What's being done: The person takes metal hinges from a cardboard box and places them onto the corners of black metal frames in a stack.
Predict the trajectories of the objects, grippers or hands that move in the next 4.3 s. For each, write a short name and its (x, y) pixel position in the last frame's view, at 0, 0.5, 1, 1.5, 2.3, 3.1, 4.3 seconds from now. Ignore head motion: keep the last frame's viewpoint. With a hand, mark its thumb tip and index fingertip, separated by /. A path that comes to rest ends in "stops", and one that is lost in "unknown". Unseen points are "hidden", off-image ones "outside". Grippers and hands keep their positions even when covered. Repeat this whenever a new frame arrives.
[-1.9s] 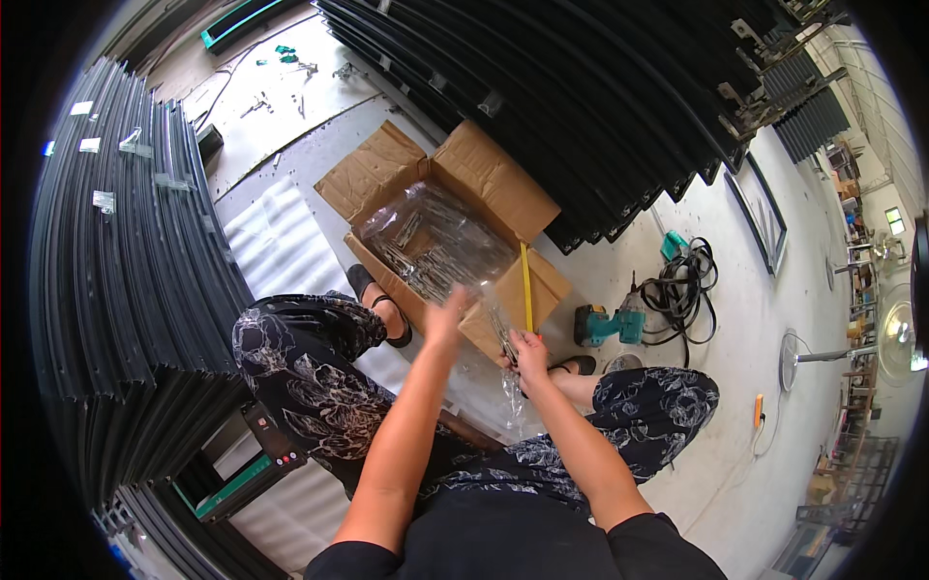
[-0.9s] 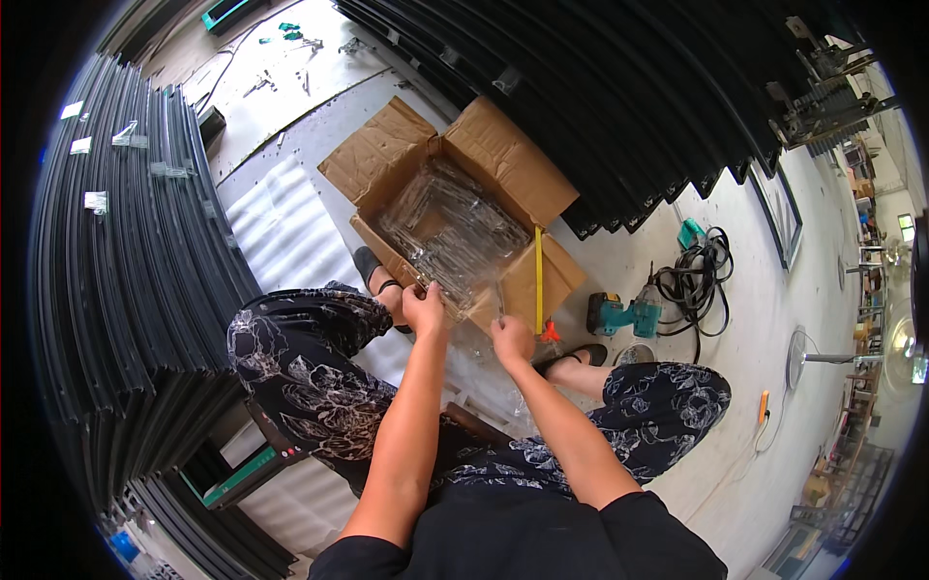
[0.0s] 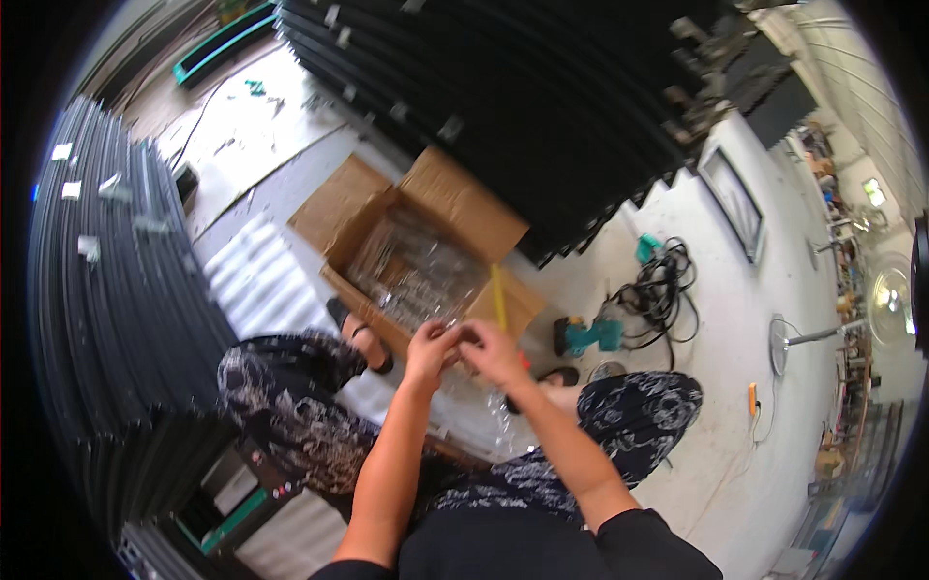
folding metal hinge: (453, 336) (463, 352) (467, 364) (505, 354) (577, 307) (595, 227) (650, 137)
left hand: (455, 325)/(449, 320) (450, 320)/(445, 326) (424, 317)/(418, 328) (435, 307)/(457, 314) (594, 335)/(585, 301) (603, 265)/(601, 244) (666, 185)/(656, 172)
right hand: (463, 339)/(463, 326) (461, 351)/(464, 336) (512, 338)/(508, 333) (576, 306)/(567, 305) (649, 263)/(640, 261) (677, 161)/(661, 160) (634, 263)/(624, 257)

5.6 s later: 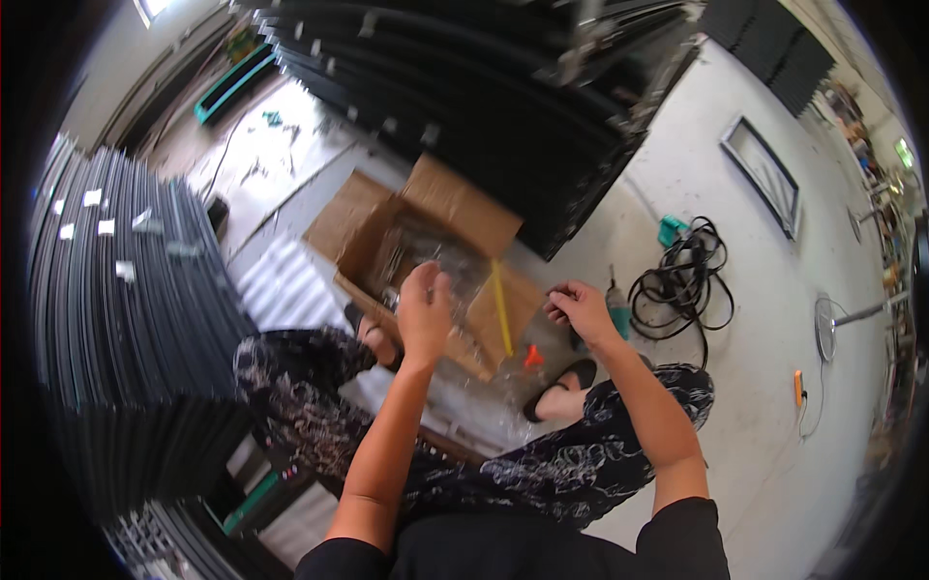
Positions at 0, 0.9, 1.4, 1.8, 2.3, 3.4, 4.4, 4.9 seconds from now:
folded metal hinge: hidden (476, 341) (494, 348) (357, 174) (269, 172) stops
metal hinges in clear plastic bag: hidden hidden hidden hidden hidden (390, 293) (475, 398) (474, 400)
left hand: (441, 276)/(436, 264) (434, 321)/(429, 323) (444, 333)/(453, 338) (438, 333)/(449, 335) (456, 332)/(462, 334) (487, 352)/(492, 354) (432, 340)/(451, 348) (459, 338)/(476, 341)
right hand: (554, 290)/(547, 289) (451, 351)/(458, 336) (458, 340)/(457, 350) (321, 173)/(323, 182) (462, 284)/(462, 285) (396, 299)/(406, 303) (484, 414)/(486, 419) (479, 406)/(474, 428)

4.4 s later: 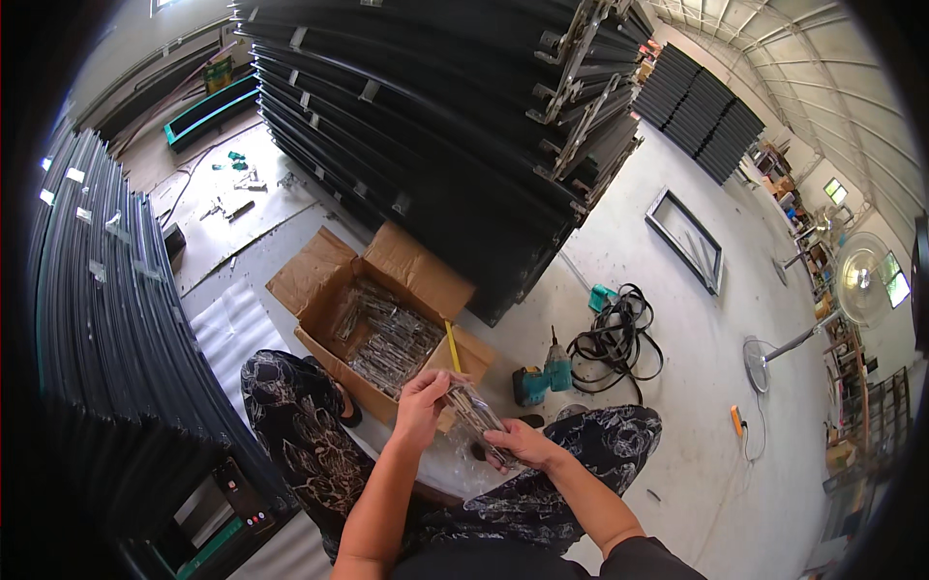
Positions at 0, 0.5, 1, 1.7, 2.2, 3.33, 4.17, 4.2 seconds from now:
metal hinges in clear plastic bag: (476, 416) (473, 420) (459, 445) (454, 406) (460, 402) (472, 400) (470, 408) (470, 408)
left hand: (439, 367)/(454, 373) (454, 369)/(465, 374) (463, 387)/(472, 397) (411, 358)/(429, 359) (431, 372)/(438, 370) (454, 394)/(449, 365) (435, 373)/(434, 365) (430, 373)/(429, 364)
right hand: (485, 430)/(482, 438) (484, 419)/(476, 443) (478, 444)/(476, 475) (462, 420)/(465, 424) (464, 406)/(472, 418) (473, 415)/(480, 410) (472, 423)/(476, 411) (473, 424)/(477, 414)

